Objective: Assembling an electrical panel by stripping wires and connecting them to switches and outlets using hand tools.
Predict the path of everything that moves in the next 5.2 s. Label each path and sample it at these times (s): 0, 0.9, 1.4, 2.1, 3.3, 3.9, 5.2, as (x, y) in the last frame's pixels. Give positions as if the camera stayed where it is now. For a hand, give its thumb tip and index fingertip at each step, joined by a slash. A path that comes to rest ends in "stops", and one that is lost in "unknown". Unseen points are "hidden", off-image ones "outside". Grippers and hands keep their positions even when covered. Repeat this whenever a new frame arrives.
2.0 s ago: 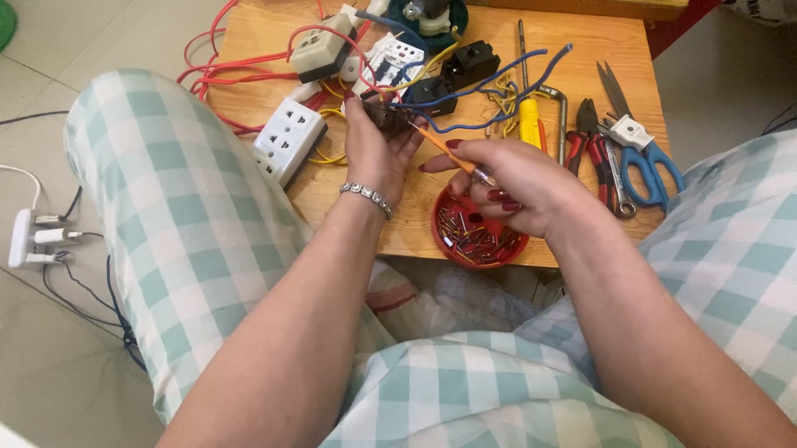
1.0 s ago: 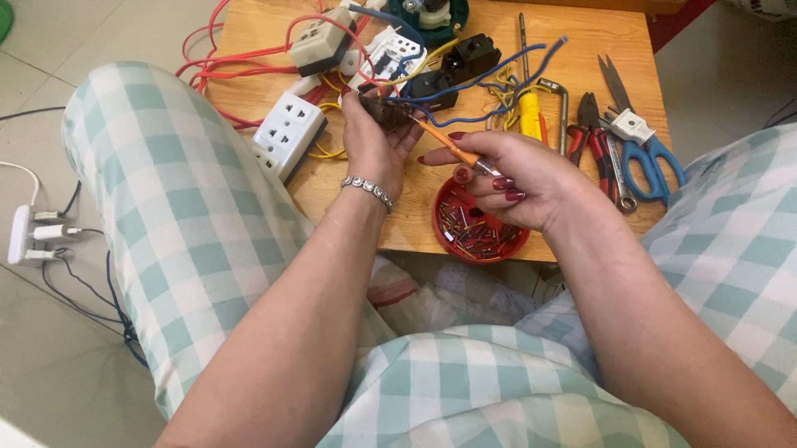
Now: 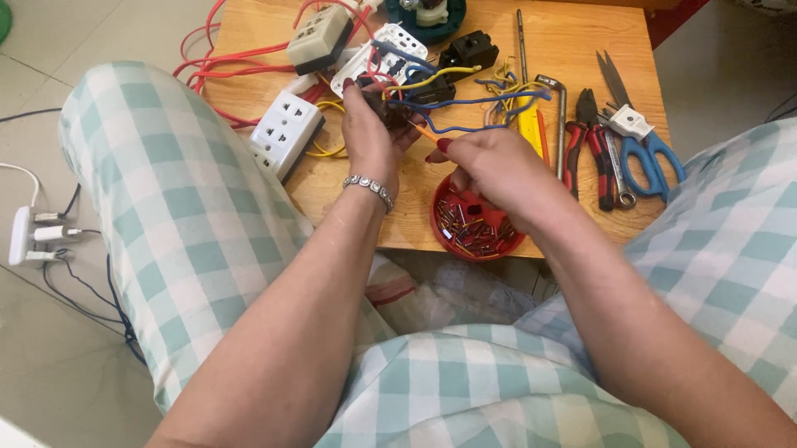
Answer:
orange tester screwdriver: (448, 147) (447, 143) (444, 143) (463, 146) (457, 150) (456, 146) (466, 155)
dark brown socket block: (389, 111) (383, 115) (383, 115) (385, 117) (395, 114) (397, 113) (410, 124)
short yellow wire: (436, 75) (421, 58) (426, 72) (431, 75) (430, 83) (431, 88) (463, 109)
blue wires: (483, 112) (477, 105) (490, 106) (495, 102) (485, 115) (491, 118) (464, 136)
left hand: (350, 88)/(392, 82) (345, 89)/(384, 89) (346, 89)/(380, 92) (352, 91)/(382, 92) (346, 81)/(397, 83) (357, 92)/(399, 93) (380, 100)/(416, 99)
right hand: (448, 146)/(434, 166) (443, 148)/(435, 149) (456, 152)/(434, 146) (460, 159)/(441, 138) (466, 159)/(457, 153) (469, 157)/(456, 150) (476, 157)/(463, 162)

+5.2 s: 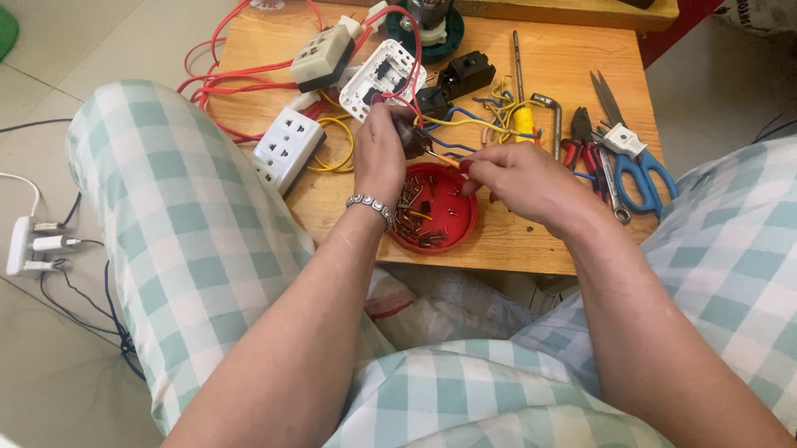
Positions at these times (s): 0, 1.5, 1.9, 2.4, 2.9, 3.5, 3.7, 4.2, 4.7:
orange tester screwdriver: (466, 167) (490, 115) (488, 108) (521, 98) (475, 125) (539, 108) (504, 118) (481, 174) (499, 114)
dark brown socket block: (411, 136) (427, 133) (425, 133) (420, 135) (417, 135) (408, 131) (408, 129) (424, 125) (436, 132)
white socket faceplate: (382, 80) (405, 65) (406, 69) (406, 71) (399, 78) (397, 83) (397, 78) (419, 75) (437, 77)
short yellow wire: (463, 122) hidden hidden hidden hidden (502, 115) hidden hidden hidden
blue wires: (463, 148) hidden hidden (471, 160) (471, 161) (471, 162) (458, 152) (518, 107) (510, 85)
left hand: (381, 112)/(416, 111) (405, 100)/(432, 115) (406, 103)/(428, 119) (391, 96)/(430, 117) (381, 94)/(424, 115) (384, 88)/(417, 117) (385, 97)/(417, 109) (411, 105)/(440, 110) (413, 96)/(440, 127)
right hand: (475, 169)/(463, 173) (449, 121)/(450, 114) (450, 113)/(449, 112) (485, 106)/(484, 108) (453, 151)/(463, 127) (523, 126)/(531, 108) (469, 130)/(465, 139) (455, 106)/(461, 126) (458, 129)/(459, 125)

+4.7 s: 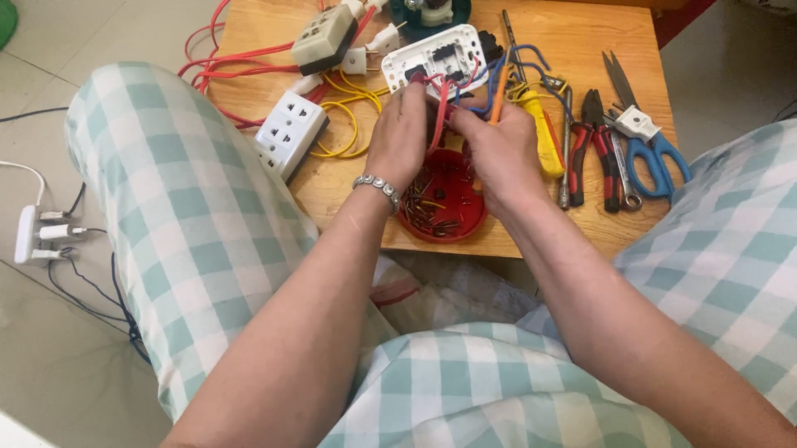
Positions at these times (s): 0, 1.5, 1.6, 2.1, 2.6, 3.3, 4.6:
orange tester screwdriver: (499, 100) (485, 104) (475, 109) (515, 117) (516, 113) (504, 118) (513, 114)
dark brown socket block: (435, 119) (401, 93) (420, 100) (450, 93) (453, 89) (435, 102) (446, 90)
white socket faceplate: (435, 62) (423, 68) stops
blue wires: (511, 70) (538, 88) (538, 89) (518, 84) (513, 80) stops
left hand: (411, 82)/(439, 115) (379, 59)/(404, 57) (400, 66)/(419, 71) (396, 69)/(438, 78) (411, 105)/(424, 78) (420, 78)/(413, 60) (427, 82)/(424, 62)
right hand: (457, 116)/(458, 112) (437, 108)/(438, 83) (424, 115)/(431, 79) (480, 93)/(472, 111) (485, 90)/(473, 106) (468, 102)/(459, 109) (482, 91)/(464, 100)

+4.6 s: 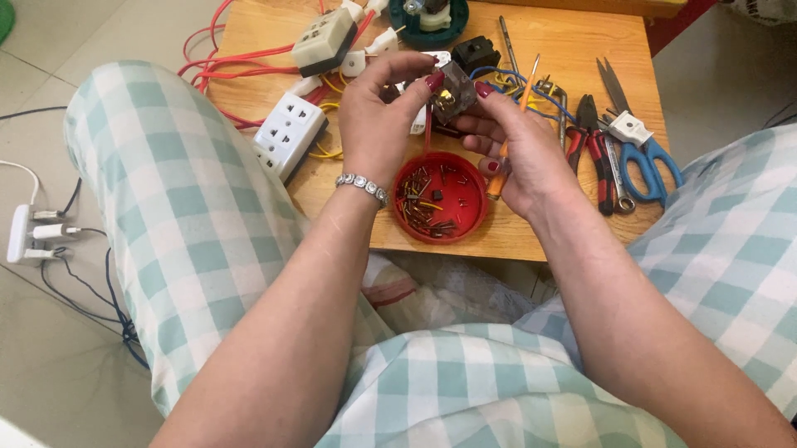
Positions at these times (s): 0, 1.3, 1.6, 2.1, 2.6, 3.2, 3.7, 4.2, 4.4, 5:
orange tester screwdriver: (518, 117) (508, 119) (494, 124) (494, 124) (530, 117) (542, 111) (546, 101) (538, 101) (532, 100) (550, 88)
dark brown socket block: (452, 92) (437, 114) (438, 119) (439, 119) (466, 111) (467, 108) (474, 110) (473, 122) (473, 122) (477, 115)
white socket faceplate: (426, 72) (426, 72) (426, 72) (426, 72) (404, 125) (397, 93) stops
blue wires: (513, 85) (506, 81) (503, 79) (504, 81) (514, 80) (503, 125) (495, 161) stops
left hand: (433, 83)/(430, 64) (425, 100)/(428, 89) (434, 108)/(442, 95) (443, 88)/(439, 84) (380, 61)/(405, 64) (488, 135)/(461, 82) (475, 141)/(462, 100) (473, 150)/(471, 99) (472, 151)/(472, 102) (462, 136)/(473, 90)
right hand: (488, 93)/(469, 102) (470, 109)/(464, 111) (443, 130)/(447, 107) (449, 135)/(453, 100) (490, 110)/(490, 83) (498, 103)/(492, 78) (496, 100)/(500, 94) (506, 117)/(508, 104) (502, 115)/(507, 105) (507, 108)/(505, 103)

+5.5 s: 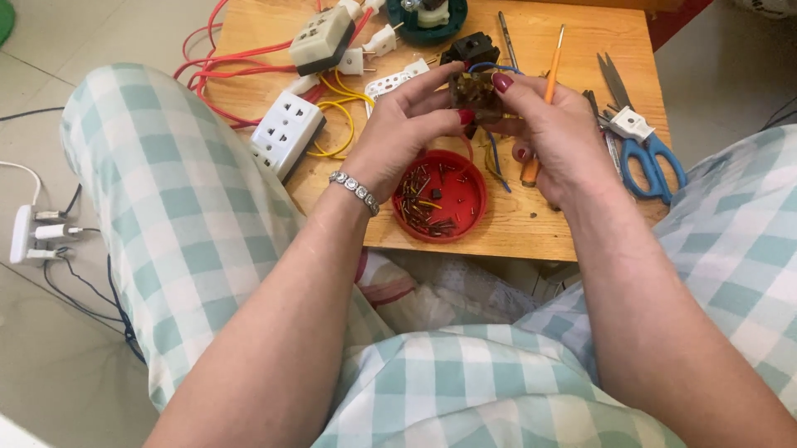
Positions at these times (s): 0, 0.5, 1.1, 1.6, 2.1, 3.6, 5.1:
orange tester screwdriver: (548, 97) (544, 97) (546, 91) (544, 89) (546, 84) (544, 79) (578, 73)
dark brown socket block: (476, 97) (475, 109) (473, 107) (478, 111) (482, 115) (500, 119) (474, 96)
left hand: (456, 124)/(462, 67) (455, 91)/(466, 91) (449, 89)/(460, 91) (451, 93)/(462, 96) (461, 97)/(470, 96) (482, 140)/(494, 84) (478, 140)/(458, 70)
right hand: (503, 82)/(494, 86) (499, 84)/(495, 79) (495, 80)/(499, 83) (500, 80)/(501, 93) (499, 79)/(503, 93) (504, 73)/(501, 86) (512, 76)/(526, 72)

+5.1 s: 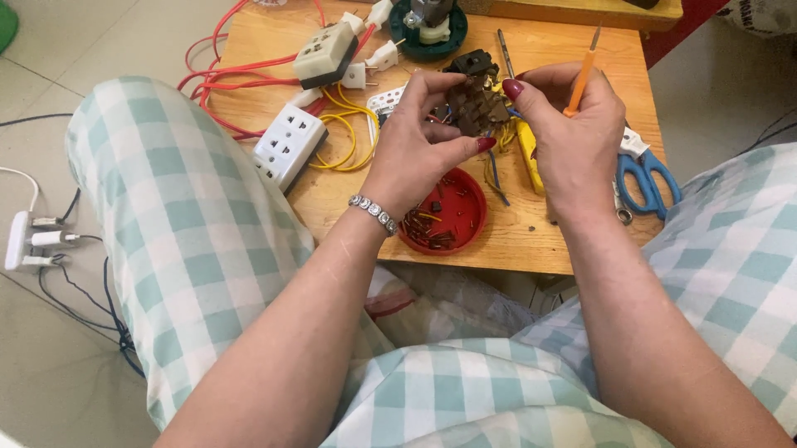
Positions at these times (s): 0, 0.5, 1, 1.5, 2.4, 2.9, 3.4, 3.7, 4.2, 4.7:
orange tester screwdriver: (579, 87) (551, 91) (552, 96) (551, 112) (508, 117) (568, 94) (546, 98) (553, 92) (555, 93) (540, 95)
dark brown socket block: (477, 107) (465, 95) (460, 79) (449, 60) (456, 54) (444, 74) (462, 85) (464, 84) (470, 85) (471, 84)
blue wires: (492, 171) (492, 171) (492, 171) (492, 171) (519, 96) (493, 165) stops
brass contact strip: hidden hidden hidden hidden hidden (500, 43) (482, 80) (482, 83) (509, 58) (494, 72)
left hand: (480, 150)/(461, 81) (477, 134)/(452, 66) (478, 124)/(438, 54) (461, 98)/(425, 40) (442, 87)/(430, 47) (447, 122)/(426, 40) (462, 132)/(450, 51) (464, 133)/(453, 53) stops
right hand: (514, 88)/(528, 85) (487, 92)/(501, 93) (500, 83)/(503, 79) (517, 77)/(504, 87) (459, 127)/(461, 107) (509, 91)/(509, 76) (493, 102)/(496, 89) (497, 97)/(497, 88) (513, 95)/(527, 67) (508, 99)/(507, 80)

